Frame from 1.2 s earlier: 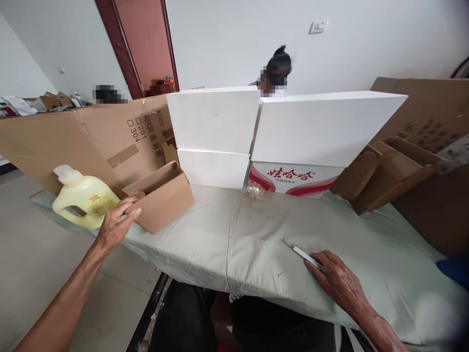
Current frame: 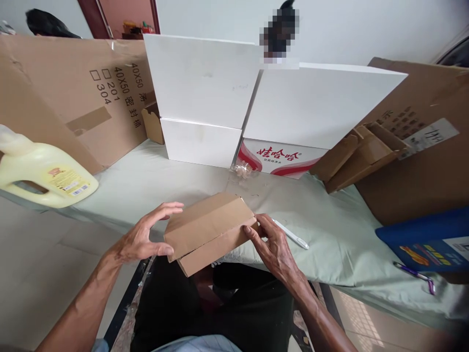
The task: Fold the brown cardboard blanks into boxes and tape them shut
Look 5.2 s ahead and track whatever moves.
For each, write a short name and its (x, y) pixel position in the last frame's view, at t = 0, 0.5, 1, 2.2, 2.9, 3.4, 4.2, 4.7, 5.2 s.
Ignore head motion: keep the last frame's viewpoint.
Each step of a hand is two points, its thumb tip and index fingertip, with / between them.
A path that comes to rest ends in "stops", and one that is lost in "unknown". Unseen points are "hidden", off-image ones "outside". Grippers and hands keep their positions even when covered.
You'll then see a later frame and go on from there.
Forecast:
small brown cardboard box: (210, 232) (213, 229) (212, 228) (214, 207) (209, 202) (206, 197) (214, 192) (217, 193) (213, 184)
strip of clear tape: hidden hidden hidden hidden (208, 216) (202, 223) (221, 210) (271, 179) (244, 171)
left hand: (175, 242)/(183, 212) (176, 245)/(184, 217) (165, 230)/(183, 218) (205, 210)/(205, 203) (196, 222)/(206, 231) (191, 233)/(195, 243) (209, 205)/(208, 211) (196, 206)/(204, 188) (185, 197)/(191, 184)
right hand: (245, 225)/(243, 219) (253, 223)/(247, 219) (245, 213)/(243, 213) (235, 213)/(233, 221) (236, 198)/(236, 215) (236, 192)/(238, 206) (233, 214)/(231, 220) (283, 171)/(279, 182) (248, 163)/(251, 171)

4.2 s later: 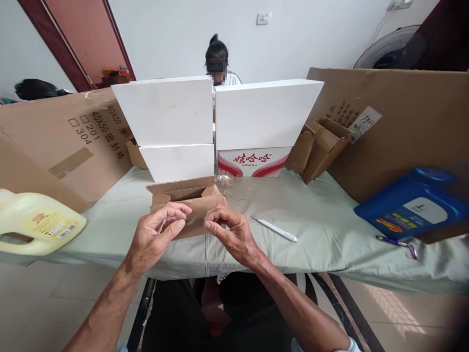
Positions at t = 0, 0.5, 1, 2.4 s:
small brown cardboard box: (186, 205) (191, 205) (190, 198) (188, 227)
strip of clear tape: (195, 220) (238, 183) (225, 179) hidden
left hand: (182, 218)/(184, 223) (176, 221)/(178, 203) (167, 215)/(170, 202) (158, 248)/(172, 238)
right hand: (204, 221)/(207, 227) (244, 175)/(246, 185) (226, 172)/(231, 178) (199, 219)/(209, 227)

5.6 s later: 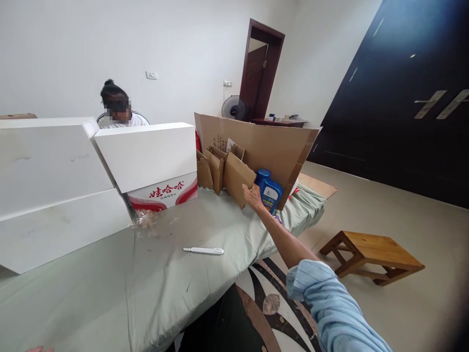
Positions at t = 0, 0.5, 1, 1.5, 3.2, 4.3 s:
small brown cardboard box: (239, 179) (226, 171) (223, 169) stops
right hand: (242, 183)/(241, 184) (226, 173)/(228, 175) (222, 184)/(226, 186) (193, 228)/(195, 224) (185, 251)/(190, 240) unknown

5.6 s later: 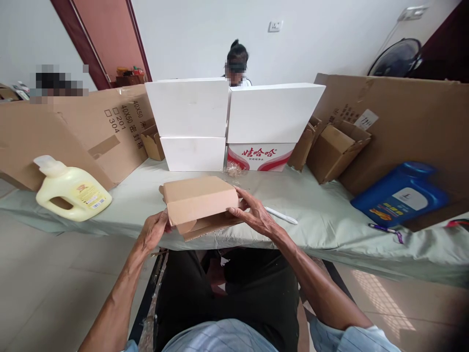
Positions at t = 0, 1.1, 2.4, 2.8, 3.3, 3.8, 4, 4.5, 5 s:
small brown cardboard box: (202, 205) (205, 198) (203, 187) (203, 187) (205, 188) (202, 187) (201, 188) (201, 191) (203, 192)
strip of clear tape: hidden hidden (202, 185) (204, 184) (209, 183) (209, 183) (208, 184) (212, 192) (247, 180)
left hand: (170, 208)/(171, 222) (183, 202)/(178, 189) (194, 187)/(199, 182) (195, 186)/(203, 181) (199, 186)/(208, 187) (205, 180)/(208, 183) (205, 180)/(208, 183) (197, 195)/(202, 187) (196, 192)/(200, 186)
right hand: (228, 207)/(229, 186) (231, 175)/(230, 193) (218, 179)/(214, 177) (218, 179)/(215, 177) (218, 180)/(214, 177) (216, 184)/(211, 175) (210, 184)/(207, 182) (222, 186)/(215, 189) (258, 171)/(254, 178)

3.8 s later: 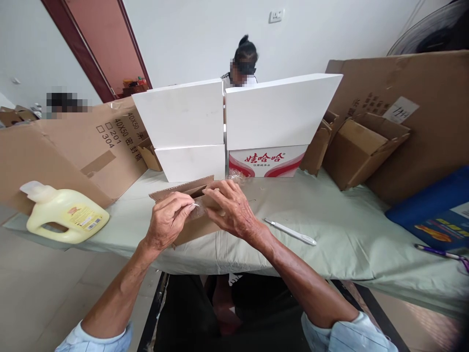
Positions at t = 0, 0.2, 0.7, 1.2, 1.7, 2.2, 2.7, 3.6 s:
small brown cardboard box: (191, 211) (189, 213) (189, 215) (194, 214) (195, 215) (194, 215) (198, 219) (195, 225)
strip of clear tape: (197, 206) (198, 207) (202, 218) (244, 202) (231, 180) (233, 182) (234, 178) hidden
left hand: (192, 203)/(196, 206) (193, 203)/(197, 206) (187, 219)/(194, 208) (186, 215)/(192, 206) (187, 224)/(195, 211) (186, 224)/(192, 213) (184, 234)/(186, 236) (173, 247)/(176, 227)
right hand: (208, 205)/(202, 195) (200, 207)/(198, 204) (213, 211)/(205, 215) (256, 191)/(253, 198) (237, 174)/(238, 176) (234, 177)/(237, 171) (240, 174)/(239, 174) (230, 213)/(217, 193)

